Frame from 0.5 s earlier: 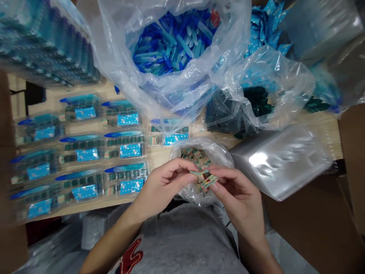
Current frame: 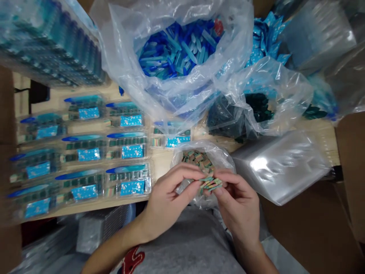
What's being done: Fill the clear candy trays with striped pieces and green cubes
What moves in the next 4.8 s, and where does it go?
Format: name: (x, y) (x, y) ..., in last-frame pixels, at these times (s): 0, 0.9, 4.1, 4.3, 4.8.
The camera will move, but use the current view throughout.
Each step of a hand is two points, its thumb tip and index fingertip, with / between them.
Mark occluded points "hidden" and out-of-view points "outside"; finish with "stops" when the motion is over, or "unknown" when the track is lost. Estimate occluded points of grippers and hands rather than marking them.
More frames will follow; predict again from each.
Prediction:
bunch of striped candy pieces: (210, 183) (167, 185) hidden hidden hidden
left hand: (198, 179)/(205, 180) (168, 192)/(163, 183) (5, 212)/(10, 212) (70, 190)/(78, 185) (162, 164)/(176, 148)
right hand: (214, 187)/(219, 177) (174, 192)/(168, 189) unknown

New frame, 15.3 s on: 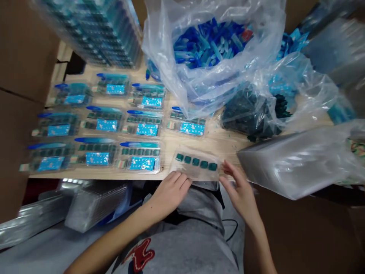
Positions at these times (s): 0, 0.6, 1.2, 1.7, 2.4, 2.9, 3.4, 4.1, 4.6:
clear tray with five green cubes: (196, 164) (197, 162) (185, 144) (194, 149) (166, 149) (156, 150) (136, 145) (114, 147) (122, 147)
clear tray with five green cubes: hidden hidden (193, 162) (193, 161) (194, 160) (197, 159) (193, 154) stops
left hand: (186, 184)/(189, 184) (190, 178)/(194, 180) (164, 161)/(157, 162) (170, 170)/(168, 172) (149, 164)/(141, 166) (142, 165)/(134, 167) (135, 158)/(132, 154) (110, 162)/(109, 153) (117, 159)/(114, 149)
right hand: (219, 176)/(221, 159) (217, 187)/(225, 177) (199, 182)/(198, 174) (191, 157)/(193, 155) (204, 166)/(200, 160) (206, 159)/(205, 155) (198, 165)/(195, 149) (149, 148)/(151, 140) (156, 143)/(155, 136)

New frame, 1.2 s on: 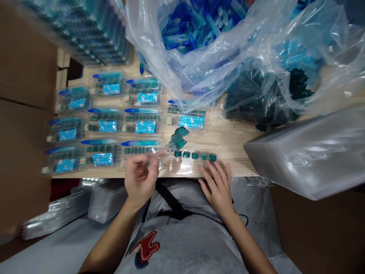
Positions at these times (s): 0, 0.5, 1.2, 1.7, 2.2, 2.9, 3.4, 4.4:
clear tray with five green cubes: (176, 142) (180, 147) (152, 149) (140, 151) (116, 147) (110, 149) (119, 148) (133, 149)
clear tray with five green cubes: (195, 158) (195, 158) (194, 157) (198, 155) (193, 150) (193, 150) (193, 150) (200, 157)
left hand: (159, 160)/(152, 161) (164, 170)/(161, 172) (142, 165)/(135, 167) (134, 166)/(127, 168) (126, 159)/(125, 155) (113, 162)/(112, 153) (120, 158)/(116, 149) (190, 175)/(193, 177)
right hand: (202, 179)/(200, 171) (186, 155)/(186, 153) (205, 162)/(201, 156) (209, 155)/(207, 150) (197, 162)/(193, 145) (147, 147)/(149, 138) (154, 141)/(153, 133) (234, 161)/(229, 154)

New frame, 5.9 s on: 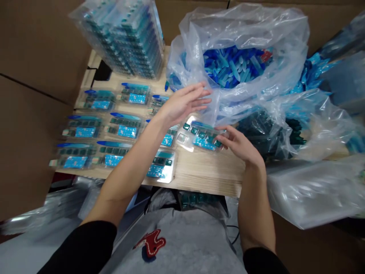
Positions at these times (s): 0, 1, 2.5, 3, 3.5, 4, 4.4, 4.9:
clear tray with five green cubes: (197, 200) (199, 200) (149, 127) (161, 131) (158, 136) stops
stack of empty clear trays: (313, 192) (313, 192) (313, 192) (313, 192) (313, 192) (291, 195) (273, 196) (280, 201)
plastic bag of dark green cubes: (279, 131) (279, 131) (279, 131) (279, 131) (279, 131) (279, 131) (279, 131) (270, 136)
left hand: (198, 92)/(207, 88) (170, 214)/(193, 210) (126, 133)/(115, 120) (139, 130)/(141, 124) (142, 130)/(143, 123) (272, 187)/(281, 185) (269, 176)/(277, 175) (278, 149)/(263, 151)
right hand: (214, 137)/(211, 131) (221, 179)/(221, 184) (168, 134)/(176, 121) (175, 126)/(174, 120) (170, 141)/(165, 137) outside (325, 212)/(313, 211) (289, 142)/(279, 139)

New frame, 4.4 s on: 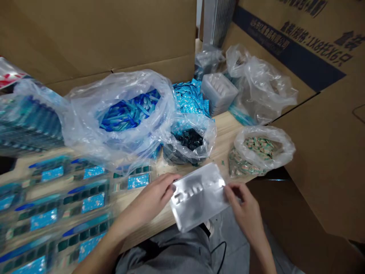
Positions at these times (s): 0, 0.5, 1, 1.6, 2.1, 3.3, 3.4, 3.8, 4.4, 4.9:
stack of empty clear trays: (199, 196) (179, 206) stops
plastic bag of dark green cubes: (189, 141) (183, 145) (183, 144) (182, 141) stops
handful of dark green cubes: hidden hidden hidden hidden (183, 142) (183, 159) (182, 165) (185, 177) (180, 195) (195, 188)
single green cube: hidden hidden hidden hidden hidden (170, 159) (170, 166) (170, 182) (164, 202) (136, 203)
left hand: (175, 185)/(184, 179) (178, 158)/(177, 162) (174, 160)/(176, 160) (165, 161)/(172, 159) (177, 138)/(183, 130) (170, 162)/(167, 158) (168, 167)/(164, 165) (164, 179)/(165, 184) (157, 204)/(166, 194) (132, 209)/(136, 199)
right hand: (224, 188)/(225, 190) (193, 144)/(187, 145) (185, 144)/(175, 146) (183, 148)/(175, 146) (185, 141)/(183, 131) (170, 162)/(174, 153) (167, 171)/(173, 161) (172, 178)/(176, 172) (163, 205)/(168, 194) (184, 186)/(189, 181)

